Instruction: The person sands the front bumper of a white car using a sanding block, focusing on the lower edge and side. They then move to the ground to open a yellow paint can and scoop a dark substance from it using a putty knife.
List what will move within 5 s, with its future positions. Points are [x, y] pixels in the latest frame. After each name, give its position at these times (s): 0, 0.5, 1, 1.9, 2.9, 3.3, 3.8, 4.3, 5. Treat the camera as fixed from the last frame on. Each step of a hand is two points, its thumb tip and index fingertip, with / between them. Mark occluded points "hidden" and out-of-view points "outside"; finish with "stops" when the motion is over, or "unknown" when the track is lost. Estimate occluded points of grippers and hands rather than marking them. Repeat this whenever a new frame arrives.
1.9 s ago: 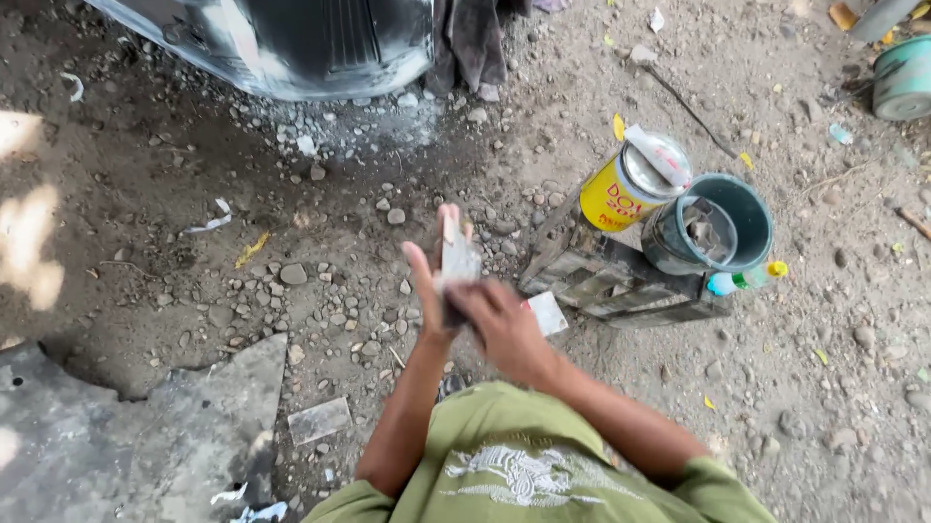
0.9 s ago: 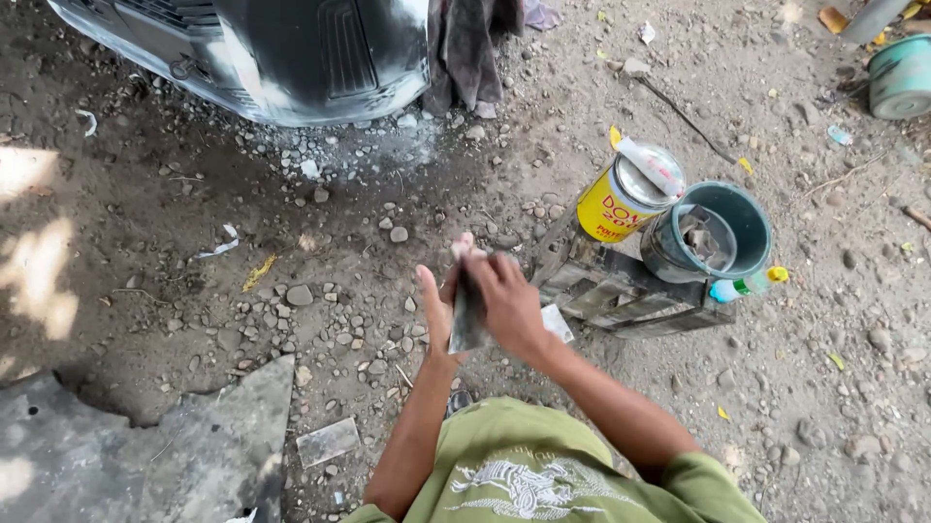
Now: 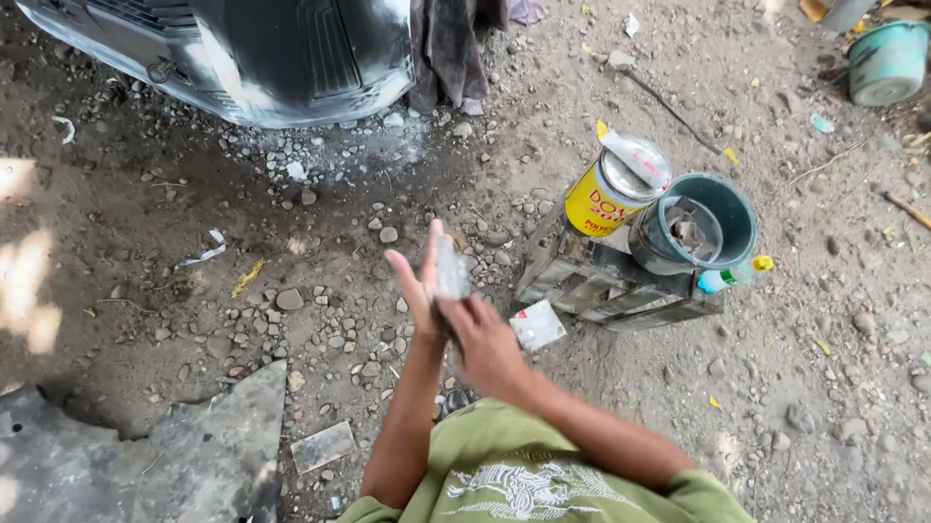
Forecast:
large gray metal putty scraper: [449, 276] [482, 329] [486, 348] [503, 307] [501, 248] [559, 258] [532, 275] [504, 273] [477, 272]
putty scraper with black grip: [448, 320] [474, 284] [526, 264] [552, 304] [622, 246] [592, 269] [635, 291] [694, 405] hidden
white and red hardener tube: [634, 160] [634, 160] [634, 160] [634, 160] [634, 160] [634, 160] [634, 160] [634, 160] [619, 176]
left hand: [388, 262]/[442, 228] [481, 297]/[468, 256] [495, 330]/[462, 332] [458, 308]/[453, 297] [497, 275]/[496, 279] [503, 283]/[492, 270] [524, 271]/[526, 265] [482, 390]/[474, 390] [477, 269]/[472, 267]
right hand: [460, 335]/[447, 289] [485, 284]/[478, 250] [525, 245]/[534, 245] [544, 301]/[542, 278] [627, 233]/[625, 223] [594, 256]/[593, 241] [628, 290]/[625, 282] [695, 402]/[660, 383] [622, 213]/[637, 203]

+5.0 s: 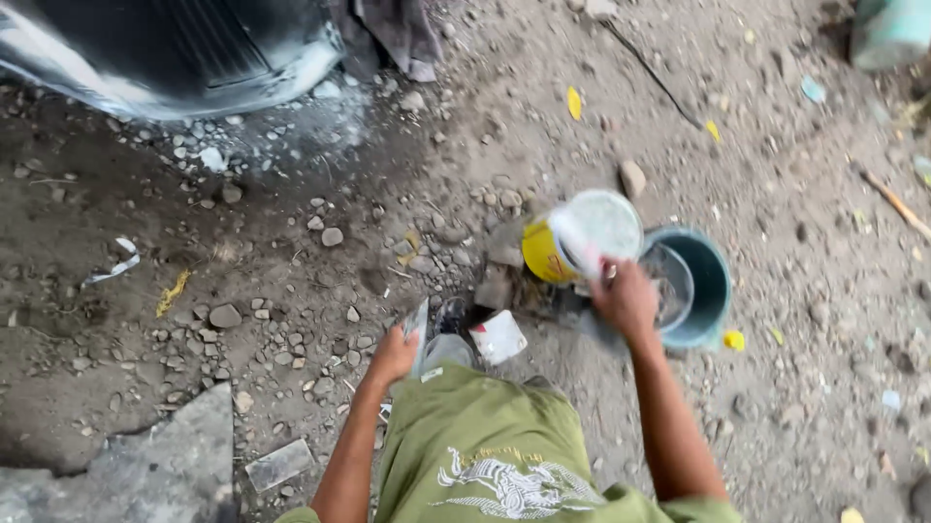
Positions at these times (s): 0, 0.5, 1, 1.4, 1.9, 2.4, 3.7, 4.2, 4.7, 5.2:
large gray metal putty scraper: [417, 334] [473, 331] [531, 328] [579, 326] [582, 320] [581, 321] [566, 313] [521, 326] [520, 323] [512, 346]
putty scraper with black grip: hidden hidden [594, 341] [638, 243] [657, 225] [658, 218] [695, 344] [693, 346] stops
white and red hardener tube: [579, 244] [533, 282] [541, 286] stops
round metal can lid: [602, 230] [602, 230] [602, 230] [602, 230] [598, 225] [595, 225] [663, 295] [632, 307] [641, 308] [641, 308]
left hand: [416, 334]/[412, 325] [443, 427]/[435, 424] [476, 399]/[459, 381] [590, 306]/[560, 263] [593, 297]/[564, 253] [593, 302]/[565, 256] [569, 304]/[551, 259] [521, 316]/[504, 290] [507, 318]/[509, 317] [473, 374]/[464, 369]
right hand: [580, 285]/[599, 269] [538, 307]/[552, 296] [572, 295]/[577, 292] [613, 212]/[624, 188] [619, 205]/[624, 194] [618, 201]/[621, 194] [676, 315]/[684, 319] [624, 353]/[625, 351] [642, 366]/[665, 364] [689, 361]/[689, 322]

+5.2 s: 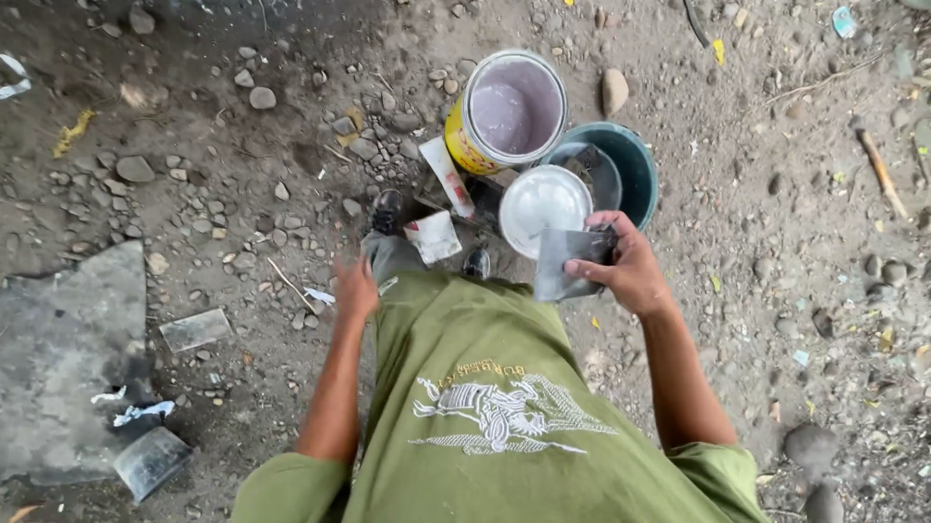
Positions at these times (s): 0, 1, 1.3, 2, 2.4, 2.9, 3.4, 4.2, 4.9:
large gray metal putty scraper: [393, 234] [343, 285] [319, 209] [376, 136] [382, 156] [417, 125] [478, 71] [454, 57] [383, 97]
putty scraper with black grip: [573, 261] [536, 101] [508, 108] [523, 101] [505, 112] [533, 103] [540, 87] [510, 103] [515, 90]
left hand: [376, 269]/[369, 264] [326, 304]/[336, 318] [314, 221]/[311, 203] [375, 146]/[377, 140] [379, 165]/[381, 158] [417, 130]/[418, 126] [469, 71]/[475, 65] [453, 81]/[453, 91] [364, 106]/[368, 104]
right hand: [568, 272]/[582, 231] [534, 110]/[540, 95] [514, 118]/[517, 106] [527, 109]/[537, 93] [506, 132]/[507, 121] [543, 115]/[547, 92] [553, 136]/[526, 94] [535, 155]/[477, 123] [532, 118]/[504, 87]

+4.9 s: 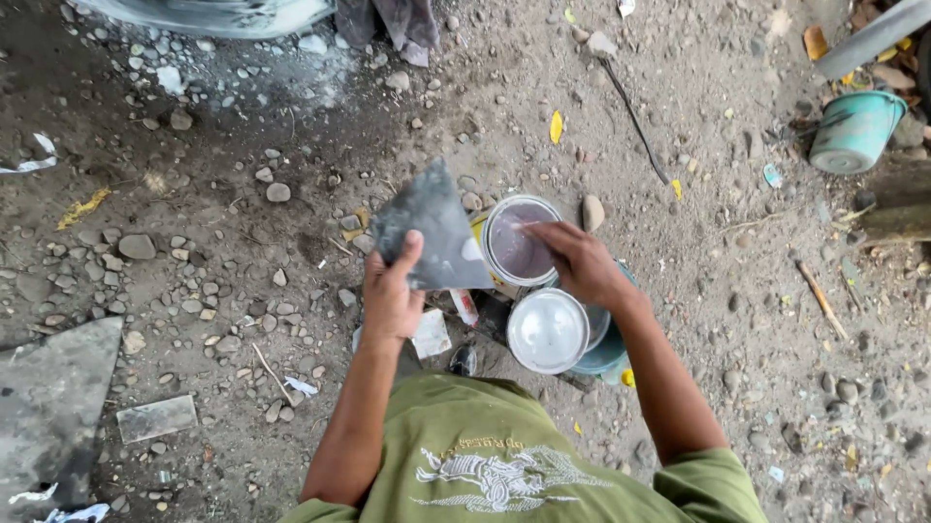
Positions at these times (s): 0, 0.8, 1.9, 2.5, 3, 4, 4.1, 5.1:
large gray metal putty scraper: [431, 232] [395, 263] [415, 252] [513, 229] [499, 236] [536, 299] [561, 306] [378, 301]
putty scraper with black grip: [535, 232] [510, 239] [508, 231] [567, 253] [590, 238] [604, 276] [607, 284] [402, 271]
round metal can lid: [548, 330] [548, 330] [548, 330] [548, 330] [548, 330] [548, 330] [548, 330] [531, 237]
left hand: [415, 240]/[416, 236] [377, 271]/[376, 272] [417, 256]/[412, 248] [500, 228]/[500, 228] [487, 240]/[491, 232] [519, 303]/[520, 287] [537, 310]/[538, 302] [364, 314]/[361, 306]
right hand: [548, 255]/[527, 230] [517, 242]/[517, 235] [512, 246]/[501, 242] [579, 282]/[564, 251] [587, 284]/[565, 253] [626, 276]/[619, 244] [648, 279]/[613, 248] [521, 286]/[518, 278]

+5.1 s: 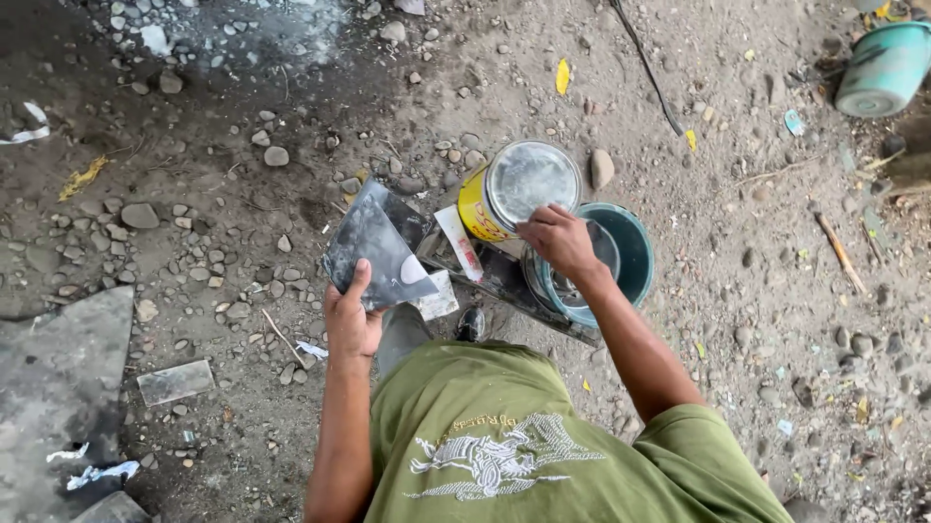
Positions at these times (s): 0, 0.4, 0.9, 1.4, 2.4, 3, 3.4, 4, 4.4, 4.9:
large gray metal putty scraper: [375, 253] [359, 243] [324, 240] [314, 227] [312, 230] [314, 234] [308, 233] [316, 221] [323, 222] [309, 231]
putty scraper with black grip: [399, 221] [391, 211] [340, 199] [325, 180] [241, 167] [243, 169] [233, 162] [249, 145] [247, 149] [245, 169]
white and red hardener tube: [460, 241] [460, 241] [457, 238] [439, 197] [425, 156] [433, 154] [440, 149] [451, 144] [486, 137] [521, 154]
left hand: [361, 265]/[359, 259] [340, 264]/[338, 263] [312, 255]/[317, 262] [295, 244]/[302, 239] [306, 242]/[320, 275] [307, 245]/[322, 274] [305, 245]/[325, 271] [318, 237]/[332, 245] [321, 236]/[338, 257] [306, 241]/[316, 266]
right hand: [524, 235]/[521, 226] [482, 255]/[489, 247] [474, 262]/[483, 243] [442, 185]/[453, 155] [400, 190]/[392, 171] [403, 181]/[399, 173] [404, 181]/[399, 171] [412, 193]/[393, 174] [430, 155]/[429, 161] [467, 169]/[467, 156]

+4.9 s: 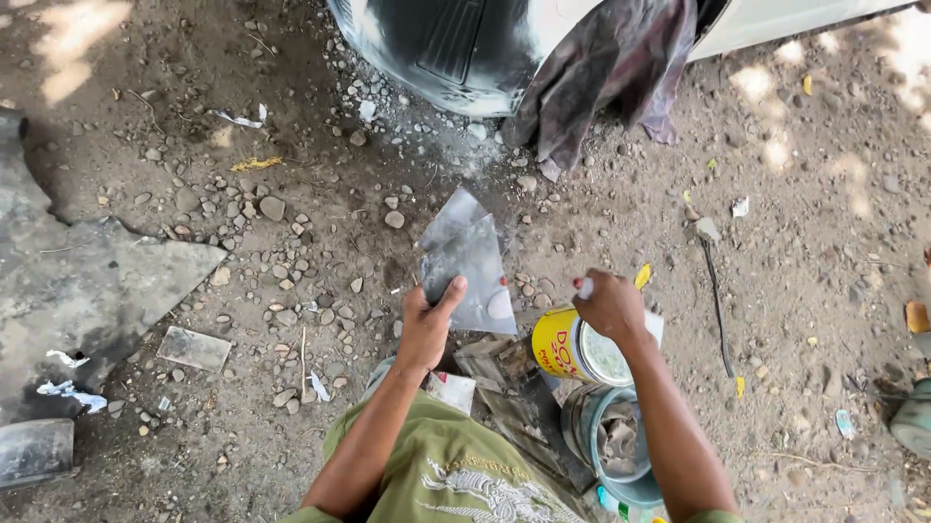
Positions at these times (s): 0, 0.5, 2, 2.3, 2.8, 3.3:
large gray metal putty scraper: [467, 278] [451, 284] [425, 299] [439, 307] [434, 326] [322, 238]
putty scraper with black grip: [457, 218] [439, 231] [405, 247] [418, 254] [399, 282] [288, 179]
white and red hardener tube: [621, 309] [614, 326] [621, 334] stops
left hand: [462, 283]/[454, 304] [441, 288]/[438, 306] [416, 307]/[417, 319] [433, 311]/[434, 327] [428, 332]/[434, 338] [319, 256]/[324, 254]
right hand: [580, 298]/[583, 289] [585, 313]/[616, 315] [626, 303]/[639, 300] [642, 310]/[655, 298] [584, 304]/[583, 296] [383, 475]/[342, 459]

